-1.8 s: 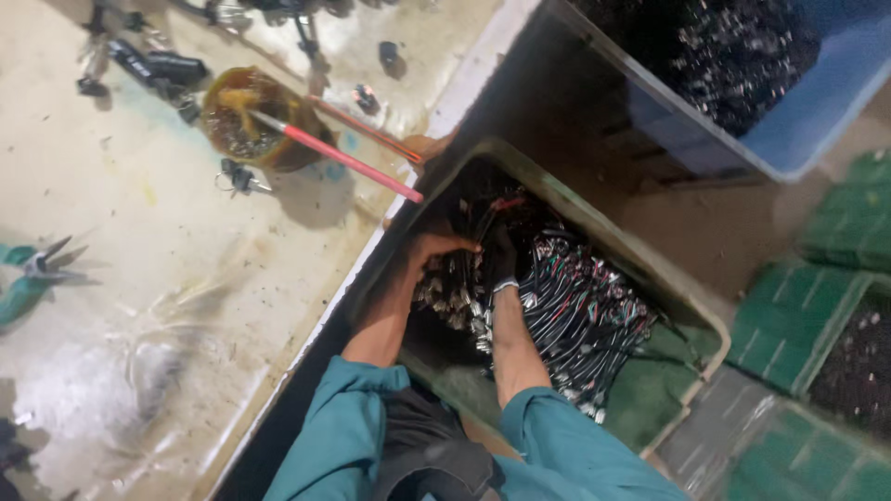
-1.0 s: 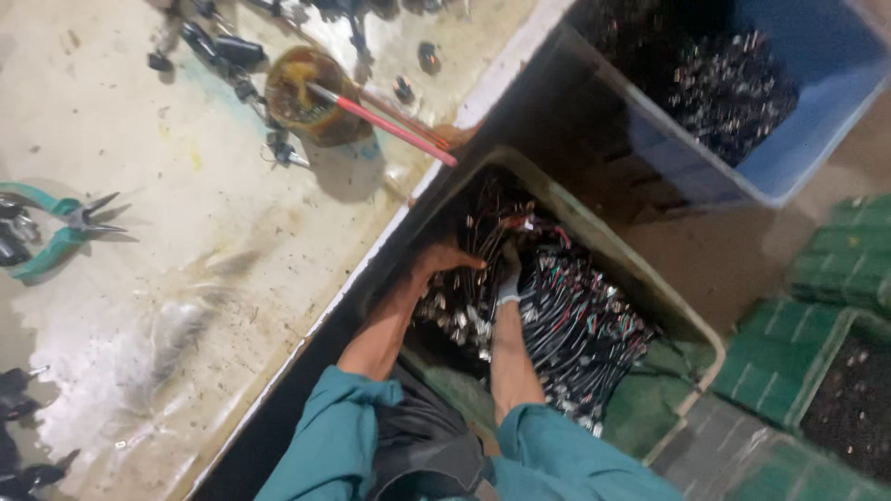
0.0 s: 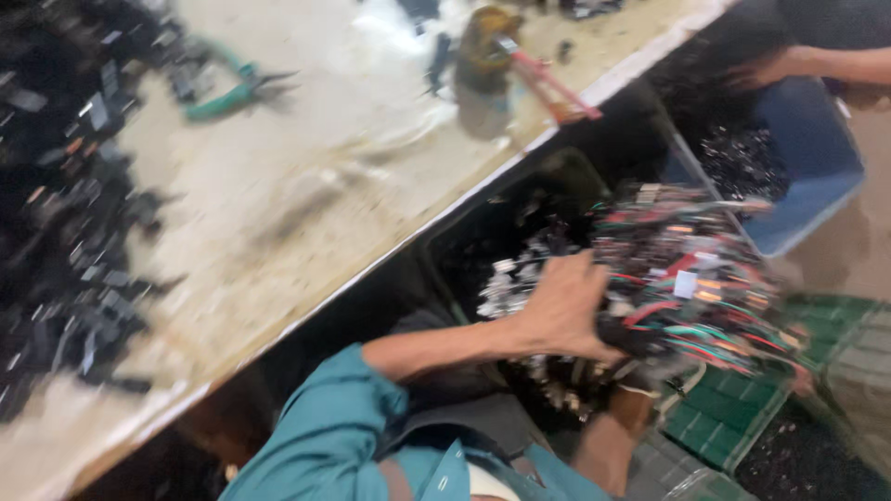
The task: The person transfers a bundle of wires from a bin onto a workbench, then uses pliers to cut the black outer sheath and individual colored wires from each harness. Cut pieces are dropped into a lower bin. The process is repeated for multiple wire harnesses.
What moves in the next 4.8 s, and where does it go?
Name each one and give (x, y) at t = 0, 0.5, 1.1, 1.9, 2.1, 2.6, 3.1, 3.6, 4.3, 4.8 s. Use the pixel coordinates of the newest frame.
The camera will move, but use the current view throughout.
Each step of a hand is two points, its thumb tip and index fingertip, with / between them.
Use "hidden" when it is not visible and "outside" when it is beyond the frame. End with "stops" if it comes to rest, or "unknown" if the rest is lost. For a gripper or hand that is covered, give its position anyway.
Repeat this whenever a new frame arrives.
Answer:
bundle of black wire harnesses with white connectors: (633, 299) (634, 316) (249, 170) (204, 193) (195, 157) (171, 166) (167, 150) stops
red-handled brush: (546, 79) (546, 79) (546, 79) (546, 79) (546, 79) (546, 79) (514, 37) (586, 38) (406, 71) (349, 60)
left hand: (620, 356)/(601, 277) (693, 372)/(668, 228) (286, 226)/(183, 102) (280, 219)/(217, 138) (257, 224)/(188, 112) (269, 231)/(209, 135) (266, 225)/(216, 128) (239, 192)/(209, 120) (234, 213)/(210, 129) (233, 218)/(209, 130)

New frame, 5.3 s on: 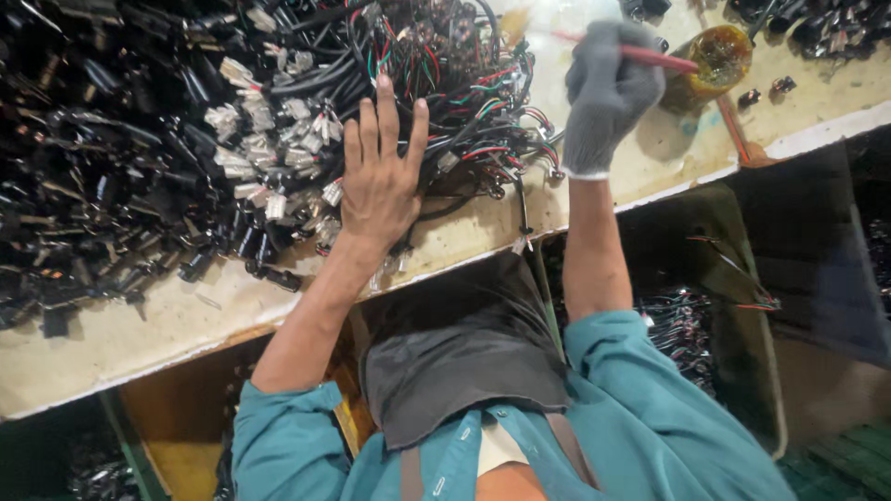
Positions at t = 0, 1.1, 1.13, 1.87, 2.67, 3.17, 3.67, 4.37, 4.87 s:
red-handled brush: (606, 46) outside outside (545, 2) outside outside outside (531, 68) (599, 96)
left hand: (409, 182)/(418, 102) (407, 158)/(420, 90) (408, 159)/(420, 90) (413, 153)/(421, 91) (415, 151)/(422, 90) (419, 152)/(424, 91) (414, 158)/(422, 94) (404, 179)/(416, 102) (403, 183)/(415, 107)
right hand: (576, 29)/(569, 30) outside outside (513, 9)/(507, 6) outside/(462, 4) unknown

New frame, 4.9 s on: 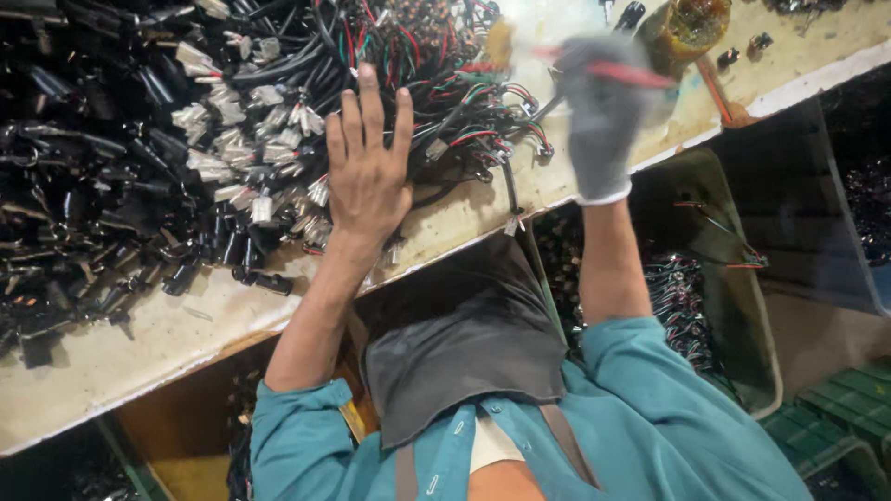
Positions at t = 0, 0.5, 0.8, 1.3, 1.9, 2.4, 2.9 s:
red-handled brush: (585, 64) (582, 115) (569, 79) (589, 105) (579, 118) (557, 114) (554, 124)
right hand: (558, 65)/(563, 62) (577, 94)/(574, 95) (559, 71)/(553, 74) (583, 89)/(582, 93) (587, 109)/(579, 115) (566, 99)/(556, 105) (560, 102)/(552, 104)

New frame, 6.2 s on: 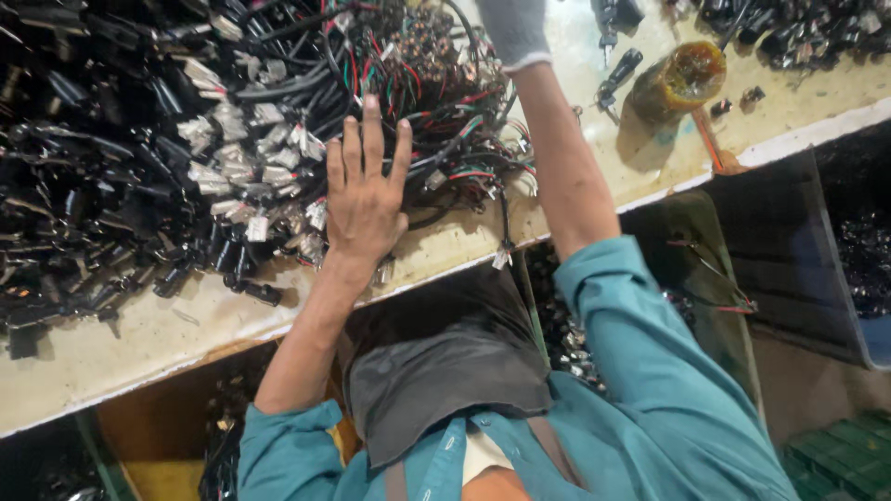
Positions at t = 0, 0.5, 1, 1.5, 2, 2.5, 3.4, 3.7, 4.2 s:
bundle of black wire harnesses with white connectors: (355, 122) (355, 122) (355, 122) (355, 122) (355, 122) (355, 122) (402, 154) (414, 160) (323, 99)
red-handled brush: hidden hidden (669, 33) (580, 121) (564, 211) (550, 215) hidden hidden (743, 113)
left hand: (392, 201)/(403, 121) (389, 191)/(403, 118) (392, 186)/(405, 117) (390, 183)/(406, 123) (388, 187)/(402, 129) (388, 188)/(404, 129) (409, 220)/(387, 135) (371, 193)/(390, 144) (357, 166)/(393, 127)

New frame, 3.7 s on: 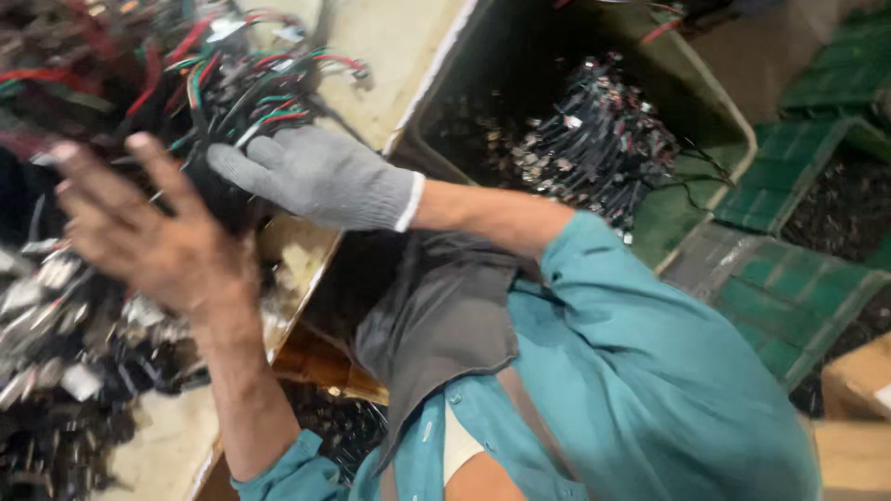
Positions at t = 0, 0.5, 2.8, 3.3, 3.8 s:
bundle of black wire harnesses with white connectors: (125, 174) outside (86, 186) outside outside
left hand: (193, 210)/(141, 150) (132, 204)/(109, 133) unknown
right hand: (291, 214)/(254, 168) (213, 230)/(196, 216) (148, 140)/(88, 120) (82, 171)/(27, 158) outside

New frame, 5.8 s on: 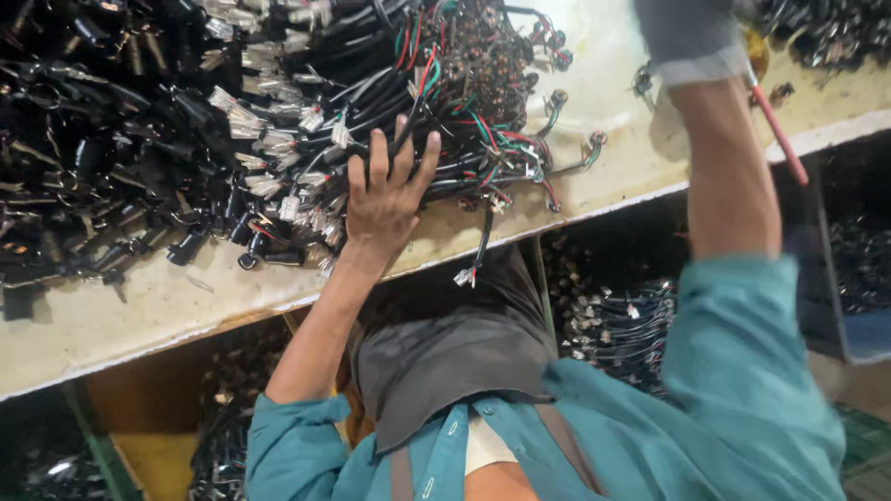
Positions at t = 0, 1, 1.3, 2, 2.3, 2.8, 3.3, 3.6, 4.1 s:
bundle of black wire harnesses with white connectors: (383, 111) (383, 111) (383, 111) (383, 111) (383, 111) (383, 111) (383, 111) (380, 131) (356, 88)
red-handled brush: (768, 114) (827, 102) (763, 49) (568, 12) (551, 11) (794, 69) (696, 100) stops
teal-handled pliers: hidden (645, 114) (645, 114) (645, 114) (645, 114) (645, 114) (645, 114) (627, 170) (409, 169)
left hand: (407, 179)/(431, 134) (403, 180)/(426, 136) (406, 179)/(427, 135) (405, 185)/(428, 138) (408, 183)/(428, 137) (405, 173)/(430, 133) (404, 184)/(429, 137) (413, 178)/(433, 138) (383, 104)/(402, 67)

